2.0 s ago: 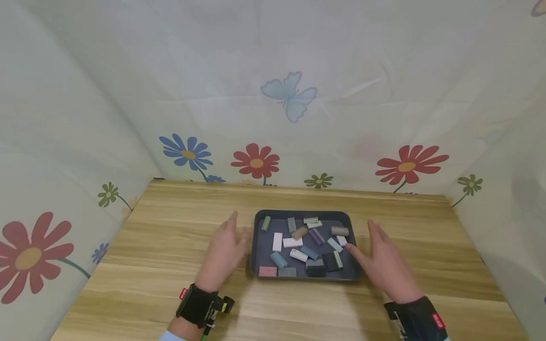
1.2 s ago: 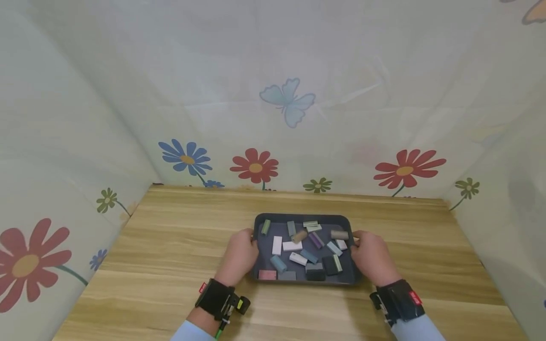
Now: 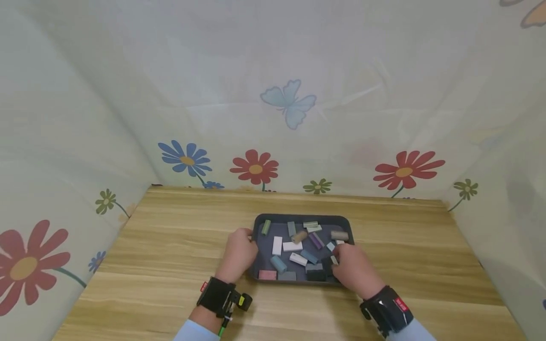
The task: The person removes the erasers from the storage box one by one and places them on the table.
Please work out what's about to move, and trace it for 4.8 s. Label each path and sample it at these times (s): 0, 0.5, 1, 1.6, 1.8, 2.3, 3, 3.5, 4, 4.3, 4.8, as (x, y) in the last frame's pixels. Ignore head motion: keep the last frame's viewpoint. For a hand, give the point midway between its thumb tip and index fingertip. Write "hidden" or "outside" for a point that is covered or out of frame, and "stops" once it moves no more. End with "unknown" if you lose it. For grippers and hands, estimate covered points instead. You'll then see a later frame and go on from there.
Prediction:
pale green eraser: (334, 260) (330, 259) (335, 234) (380, 220) (373, 223) stops
brown eraser: (340, 235) (340, 235) (340, 235) (340, 235) (340, 235) (340, 235) (340, 235) (336, 234) (332, 232) (332, 233) (329, 219)
right hand: (335, 258) (331, 256) (340, 229) (380, 212) (374, 217) (374, 218) (336, 211) (331, 225) (333, 231) (331, 231) (328, 217)

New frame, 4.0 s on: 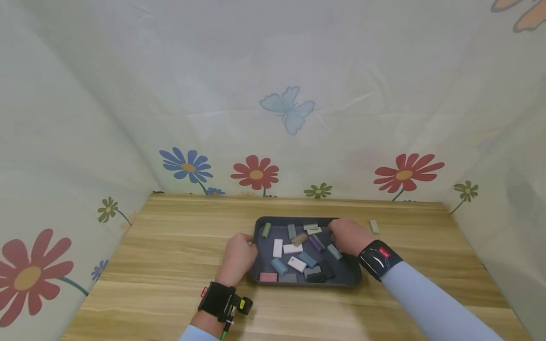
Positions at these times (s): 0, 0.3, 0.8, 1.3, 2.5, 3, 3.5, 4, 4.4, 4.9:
brown eraser: (334, 236) (333, 237) (330, 222) (378, 200) (387, 224) stops
right hand: (334, 234) (332, 234) (329, 221) (375, 199) (388, 221) (382, 212) (328, 220) (316, 241) stops

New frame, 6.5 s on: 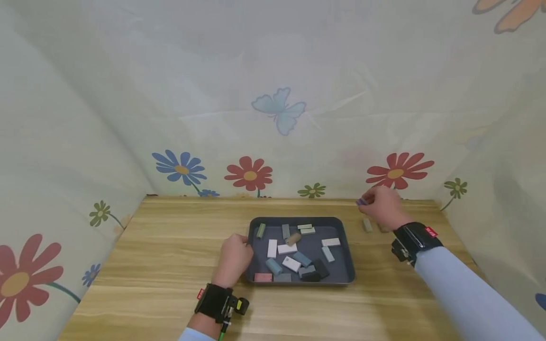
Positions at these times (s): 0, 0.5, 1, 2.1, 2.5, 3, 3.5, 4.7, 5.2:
purple eraser: (361, 203) (395, 209) (394, 218) (395, 221) stops
white eraser: (330, 242) (330, 242) (330, 242) (330, 242) (330, 242) (325, 243) (325, 243) (339, 217) (391, 201)
right hand: (362, 203) (393, 211) (393, 218) (349, 210) (328, 235) (326, 240) (325, 240) (336, 218) (387, 202)

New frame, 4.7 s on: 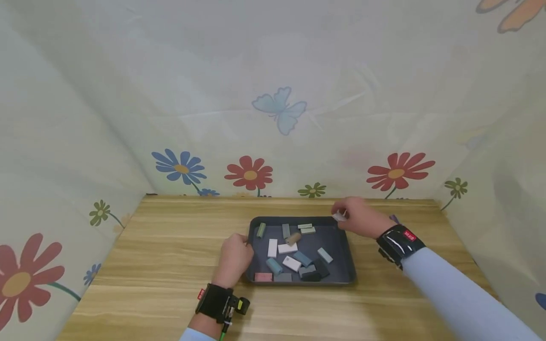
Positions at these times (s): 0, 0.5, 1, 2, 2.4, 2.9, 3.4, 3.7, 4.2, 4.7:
white eraser: (340, 217) (392, 201) (408, 212) (410, 223) stops
right hand: (336, 218) (388, 201) (404, 210) (406, 209) (376, 199) (330, 232) (326, 249) (324, 248) (323, 251) (321, 252)

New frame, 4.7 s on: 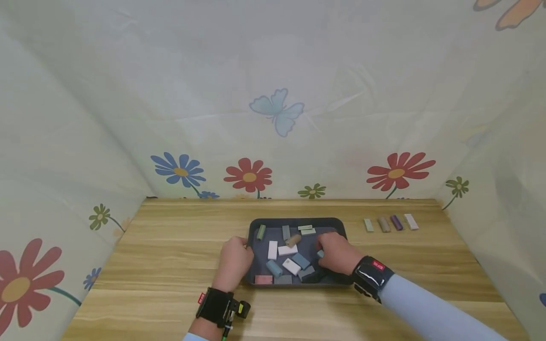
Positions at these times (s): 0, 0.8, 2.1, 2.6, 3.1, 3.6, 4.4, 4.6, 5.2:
light blue eraser: (321, 254) (346, 223) (423, 216) (422, 216) hidden hidden (424, 221) stops
right hand: (321, 254) (344, 221) (421, 213) (419, 214) (419, 213) (380, 202) (322, 262) stops

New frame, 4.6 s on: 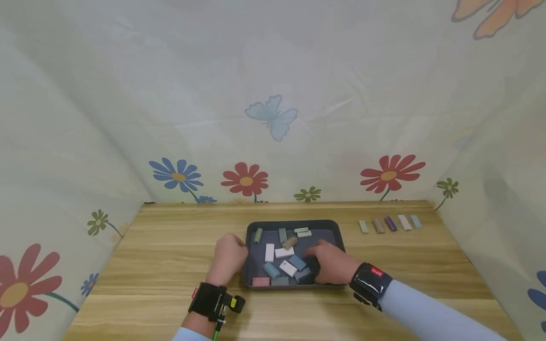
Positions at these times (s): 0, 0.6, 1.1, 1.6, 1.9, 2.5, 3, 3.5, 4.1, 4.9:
black eraser: (313, 265) (314, 263) (316, 259) (337, 231) (374, 219) (423, 231) (421, 231) (422, 233) stops
right hand: (314, 265) (315, 263) (318, 259) (335, 232) (369, 219) (419, 230) (417, 231) (401, 218) (304, 232) (290, 243)

